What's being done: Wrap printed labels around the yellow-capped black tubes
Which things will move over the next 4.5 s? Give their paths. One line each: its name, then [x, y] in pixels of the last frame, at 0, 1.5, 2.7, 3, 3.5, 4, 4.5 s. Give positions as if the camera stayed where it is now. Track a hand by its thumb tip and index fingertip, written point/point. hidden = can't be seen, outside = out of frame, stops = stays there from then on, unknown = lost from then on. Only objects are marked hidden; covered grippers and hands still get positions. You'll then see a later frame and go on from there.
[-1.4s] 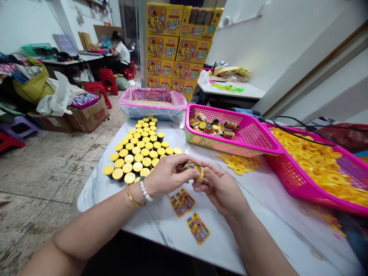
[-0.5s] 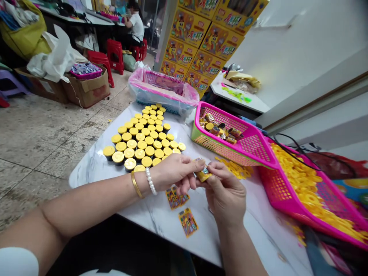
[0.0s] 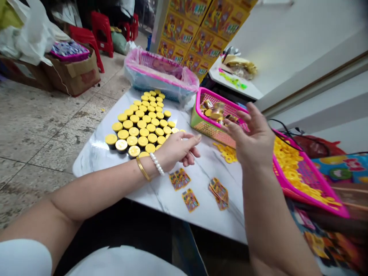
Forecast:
yellow-capped black tube: [175, 131] [175, 131] [175, 131] [175, 131] [198, 134] [215, 142] [216, 144]
printed yellow label sleeve: [190, 200] [208, 149] [202, 153] [202, 154] [197, 147] [195, 141] [194, 144]
left hand: [201, 136]/[197, 142] [209, 149]/[211, 152] [205, 152]/[207, 155] [203, 144]/[202, 150] [202, 139]/[198, 144] [196, 135]/[193, 138] [200, 138]/[195, 142]
right hand: [225, 128]/[234, 112] [215, 151]/[216, 152] [203, 158]/[204, 159] [200, 134]/[201, 129] [197, 136]/[197, 131] [220, 141]/[213, 139] [223, 144]/[220, 141]

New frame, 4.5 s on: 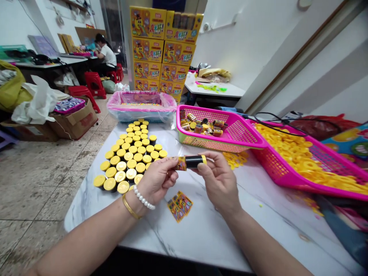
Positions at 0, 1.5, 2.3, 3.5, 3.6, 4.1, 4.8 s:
yellow-capped black tube: [195, 162] [197, 166] [197, 163] [186, 166] [186, 165] [188, 170] [189, 174]
printed yellow label sleeve: [181, 163] [181, 164] [188, 163] [182, 165] [180, 164] [181, 167] [188, 173]
left hand: [181, 158]/[178, 163] [176, 158]/[178, 161] [186, 157]/[180, 162] [193, 166]/[187, 156] [190, 161]/[182, 157] [195, 163]/[187, 172] [191, 157]/[185, 181]
right hand: [199, 162]/[201, 157] [198, 167]/[201, 161] [200, 164]/[205, 159] [187, 170]/[186, 165] [188, 171]/[189, 163] [191, 173]/[185, 163] [195, 175]/[195, 171]

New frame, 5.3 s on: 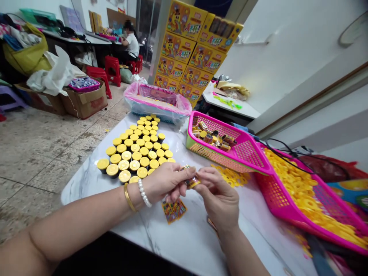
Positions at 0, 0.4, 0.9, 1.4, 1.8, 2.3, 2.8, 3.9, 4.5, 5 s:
yellow-capped black tube: [191, 179] [201, 168] hidden hidden hidden hidden hidden hidden hidden hidden
printed yellow label sleeve: [190, 178] [200, 166] hidden hidden hidden hidden hidden hidden hidden hidden
printed yellow label sleeve: [178, 209] [178, 209] [178, 209] [175, 205] [201, 159] [196, 167] [196, 169] [190, 174] [194, 172] [184, 154]
left hand: [202, 166]/[188, 185] [195, 159]/[192, 170] [194, 163]/[190, 166] [190, 161]/[187, 165] [192, 161]/[191, 167] [193, 168]/[194, 169] [190, 162]/[187, 163] [193, 164]/[186, 156] [202, 169]/[186, 166] [186, 151]/[181, 156]
right hand: [197, 183]/[199, 177] [210, 166]/[214, 162] [178, 204]/[174, 202] [181, 196]/[179, 201] [207, 159]/[208, 160] [193, 168]/[201, 169] [196, 168]/[207, 163] [190, 173]/[200, 164] [194, 171]/[206, 162] [176, 177]/[179, 180]

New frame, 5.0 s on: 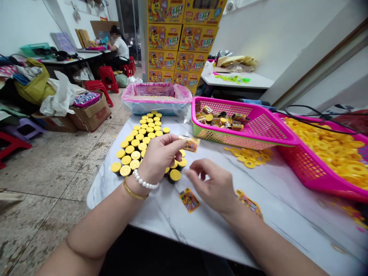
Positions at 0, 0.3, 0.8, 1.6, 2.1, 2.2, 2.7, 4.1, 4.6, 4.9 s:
yellow-capped black tube: [174, 176] [178, 176] [214, 149] [204, 153] [200, 153] [200, 154] [200, 157] hidden hidden hidden
printed yellow label sleeve: [190, 143] [194, 150] [193, 148] [197, 153] [196, 153] [195, 152] [193, 155] hidden hidden hidden
printed yellow label sleeve: [189, 200] [189, 200] [189, 200] [189, 200] [189, 200] [189, 200] [189, 200] [189, 200] [187, 197] [184, 207]
left hand: [191, 140]/[187, 146] [194, 143]/[190, 148] [188, 146]/[187, 146] [211, 150]/[201, 151] [207, 149]/[201, 153] [206, 151]/[200, 152] [207, 150]/[199, 157] [194, 143]/[193, 149] [179, 191]/[175, 196] [154, 218]/[154, 214]
right hand: [187, 168]/[191, 170] [177, 179]/[180, 179] [219, 149]/[216, 142] [206, 162]/[211, 147] [205, 161]/[205, 156] [200, 161]/[204, 156] [200, 162]/[202, 159] [230, 113]/[244, 94] [188, 193]/[187, 197] [186, 203]/[184, 204]

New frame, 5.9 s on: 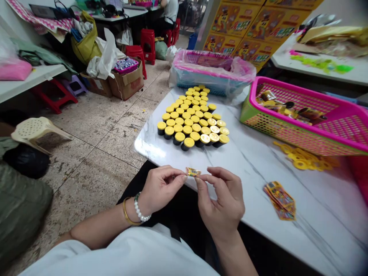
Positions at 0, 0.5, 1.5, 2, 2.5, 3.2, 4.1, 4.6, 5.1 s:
yellow-capped black tube: [188, 144] [188, 144] [188, 144] [188, 144] [209, 157] [207, 158] stops
printed yellow label sleeve: [193, 172] [189, 173] [185, 171] [176, 166] [164, 170] [203, 174] [211, 172] stops
left hand: [187, 176]/[189, 177] [187, 177]/[188, 174] [184, 175]/[183, 173] [172, 166]/[170, 168] [158, 164]/[158, 167] [181, 171]/[183, 172] [207, 175]/[200, 178] unknown
right hand: [200, 177]/[199, 177] [195, 177]/[193, 176] [191, 174]/[188, 173] [185, 147]/[192, 153] [207, 156]/[214, 159] [214, 170]/[204, 187] [222, 172]/[215, 177] unknown

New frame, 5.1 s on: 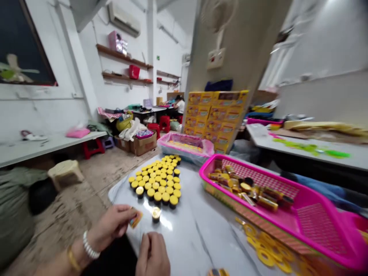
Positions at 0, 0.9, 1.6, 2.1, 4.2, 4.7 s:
yellow-capped black tube: [156, 215] [156, 215] [156, 217] [181, 189] [164, 181] [161, 180]
printed yellow label sleeve: [136, 219] [135, 214] [137, 202] [172, 183] [163, 178] [160, 179]
left hand: [140, 211]/[136, 222] [133, 210]/[140, 214] [139, 199]/[139, 202] [172, 179]/[173, 182] [161, 174]/[167, 180] [161, 181]/[165, 181]
right hand: [149, 237]/[142, 242] [158, 210]/[161, 209] [151, 214]/[155, 203] [181, 192]/[189, 184] [166, 189]/[171, 185] [162, 181]/[166, 184]

